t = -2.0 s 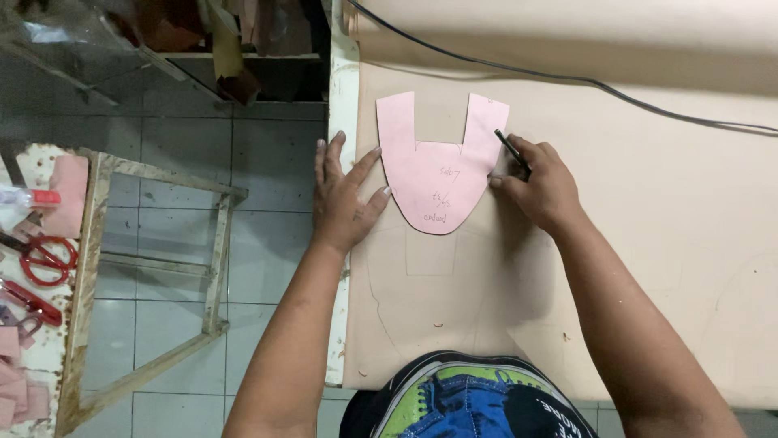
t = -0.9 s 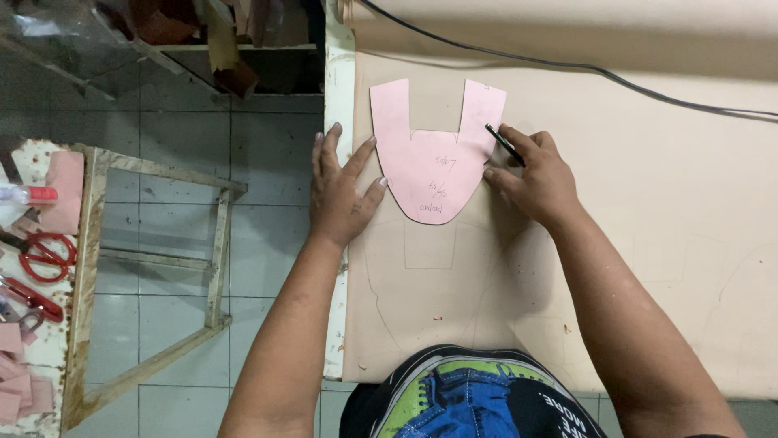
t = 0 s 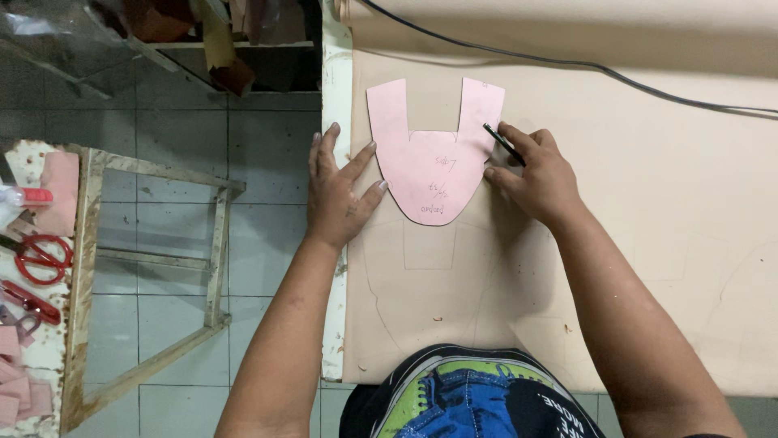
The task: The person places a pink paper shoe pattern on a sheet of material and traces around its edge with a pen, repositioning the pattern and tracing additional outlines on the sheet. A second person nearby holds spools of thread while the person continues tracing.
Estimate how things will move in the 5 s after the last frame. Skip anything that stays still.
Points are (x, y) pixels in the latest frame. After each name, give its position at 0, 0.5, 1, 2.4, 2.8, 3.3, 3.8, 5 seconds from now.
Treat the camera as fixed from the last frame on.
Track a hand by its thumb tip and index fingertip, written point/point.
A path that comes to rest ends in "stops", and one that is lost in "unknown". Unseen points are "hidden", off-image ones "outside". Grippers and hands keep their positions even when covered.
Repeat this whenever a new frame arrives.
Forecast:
black pen: (504, 145) (501, 147) (498, 148) (387, 145) (388, 67) (439, 64) (457, 128) (550, 88)
left hand: (387, 188)/(375, 150) (386, 190)/(372, 150) (386, 191)/(371, 150) (453, 191)/(448, 166) (437, 199)/(407, 138) (439, 203)/(412, 145) (430, 202)/(412, 150) (424, 189)/(463, 145)
right hand: (489, 173)/(502, 127) (486, 175)/(499, 129) (484, 175)/(499, 129) (384, 161)/(394, 157) (378, 82)/(384, 83) (425, 73)/(430, 75) (440, 134)/(442, 133) (530, 95)/(536, 93)

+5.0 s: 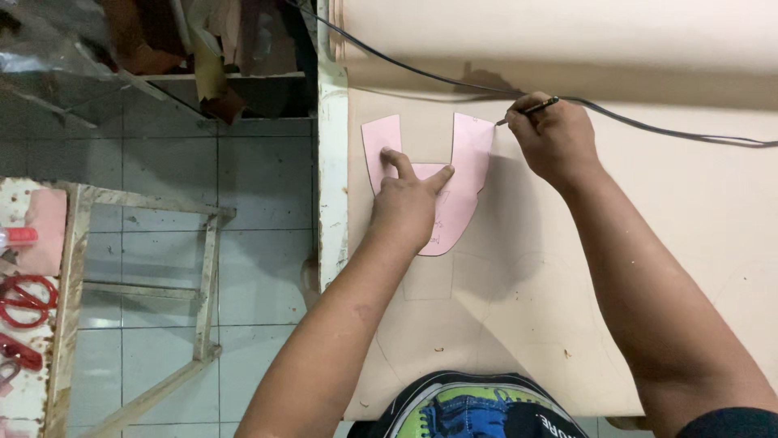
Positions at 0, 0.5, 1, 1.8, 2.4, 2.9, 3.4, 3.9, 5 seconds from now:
pink paper shoe pattern: (435, 195) (435, 195) (435, 195) (433, 195) (525, 226) (552, 176) (546, 174) stops
black pen: (530, 109) (500, 207) (454, 267) (482, 211) (601, 234) (619, 207) (608, 205) stops
left hand: (413, 209)/(450, 164) (410, 209)/(439, 160) (416, 215)/(397, 168) (388, 201)/(368, 182) (463, 229)/(483, 220) (477, 244)/(477, 215) (477, 245)/(479, 227) stops
right hand: (512, 116)/(517, 114) (489, 205)/(491, 197) (439, 267)/(440, 256) (483, 227)/(481, 206) (587, 251)/(574, 242) (585, 223)/(610, 207) (585, 220)/(603, 202) (582, 220)/(600, 204) (582, 220)/(596, 203)

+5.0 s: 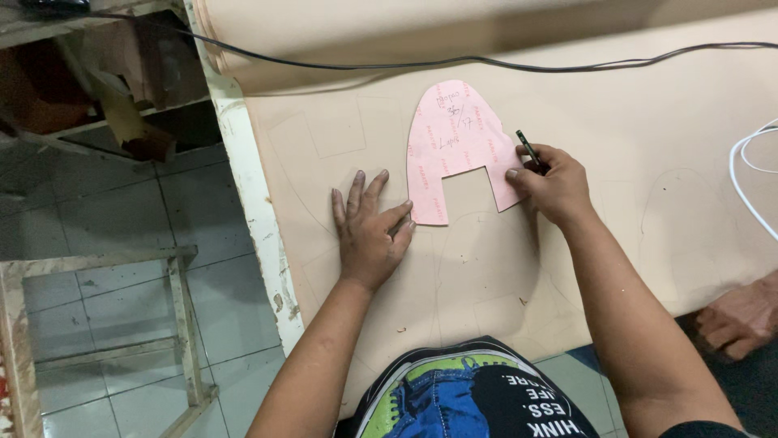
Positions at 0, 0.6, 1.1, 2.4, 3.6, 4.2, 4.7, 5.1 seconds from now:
black pen: (530, 151) (531, 150) (531, 154) (526, 154) (417, 175) (482, 63) (551, 145) (571, 196)
left hand: (411, 225)/(412, 209) (411, 222)/(412, 208) (411, 222)/(413, 211) (412, 223)/(412, 210) (475, 213)/(470, 183) (445, 171)/(461, 139) (434, 181)/(472, 143) (436, 177)/(472, 144)
right hand: (509, 174)/(520, 154) (510, 174)/(520, 155) (511, 173)/(521, 157) (510, 174)/(522, 159) (410, 194)/(416, 194) (463, 71)/(468, 68) (530, 148)/(531, 146) (550, 196)/(553, 192)

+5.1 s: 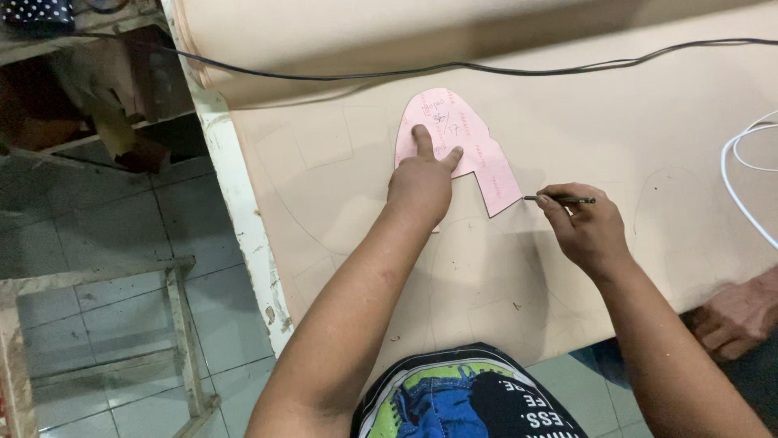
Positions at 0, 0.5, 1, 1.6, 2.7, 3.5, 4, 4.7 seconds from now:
pink paper shoe pattern: (447, 145) (447, 145) (447, 145) (447, 145) (447, 145) (537, 109) (534, 171) (516, 206)
black pen: (560, 198) (528, 222) (501, 168) (480, 222) (482, 169) (652, 99) (592, 103) (619, 32)
black cable: (452, 66) (452, 66) (452, 66) (452, 66) (452, 66) (452, 66) (452, 66) (559, 44)
left hand: (425, 183)/(460, 148) (425, 178)/(461, 149) (417, 178)/(425, 161) (416, 192)/(429, 155) (421, 208)/(410, 166) (400, 266)/(378, 235) (380, 274)/(360, 247) (439, 133)/(416, 98)
right hand: (540, 198)/(543, 194) (511, 223)/(513, 216) (482, 170)/(487, 167) (462, 227)/(464, 217) (478, 184)/(476, 175) (616, 127)/(598, 114) (574, 138)/(572, 125) (598, 52)/(612, 19)

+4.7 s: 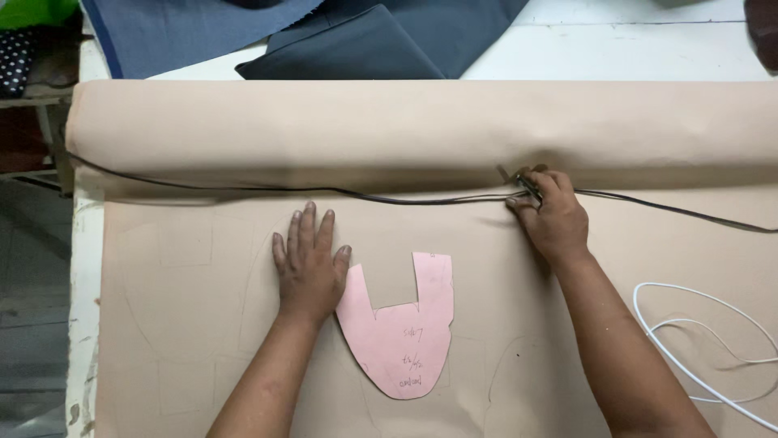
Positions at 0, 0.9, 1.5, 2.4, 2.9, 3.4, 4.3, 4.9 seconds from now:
pink paper shoe pattern: (400, 338) (400, 338) (448, 275) (415, 278) (404, 272) (417, 280) (426, 276) (426, 278)
black pen: (530, 189) (478, 277) (525, 227) (471, 219) hidden hidden (500, 219) (491, 215)
black cable: (444, 201) (596, 129) stops
left hand: (344, 248)/(326, 212) (330, 231)/(314, 209) (357, 305)/(342, 270) (378, 311)/(356, 263) (376, 297)/(354, 253) (382, 300)/(361, 255) (387, 308)/(367, 267) (407, 328)/(366, 285)
right hand: (510, 202)/(526, 176) (457, 283)/(464, 274) (493, 248)/(506, 234) (454, 254)/(481, 208) unknown

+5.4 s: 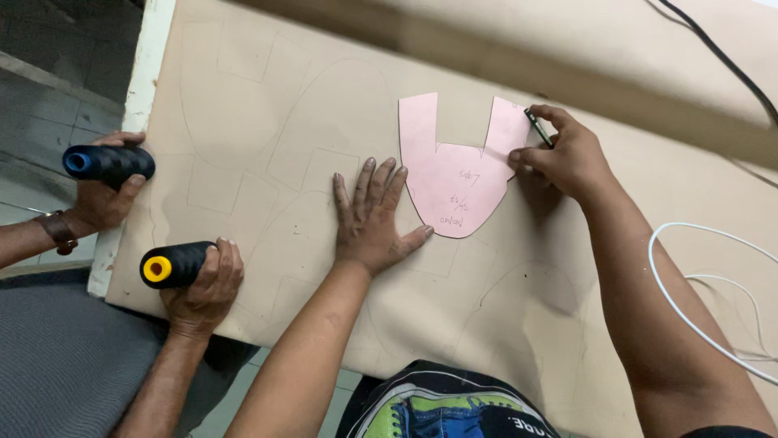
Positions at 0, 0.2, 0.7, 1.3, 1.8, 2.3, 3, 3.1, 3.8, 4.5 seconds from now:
black pen: (540, 130) (556, 113) (567, 108) (562, 111) (559, 113) (561, 114) (556, 120) stops
right hand: (515, 160)/(535, 115) (524, 144)/(544, 120) (535, 133)/(553, 125) (528, 139)/(543, 125) (525, 147)/(542, 121) (524, 150)/(545, 128) (525, 164)/(544, 122) stops

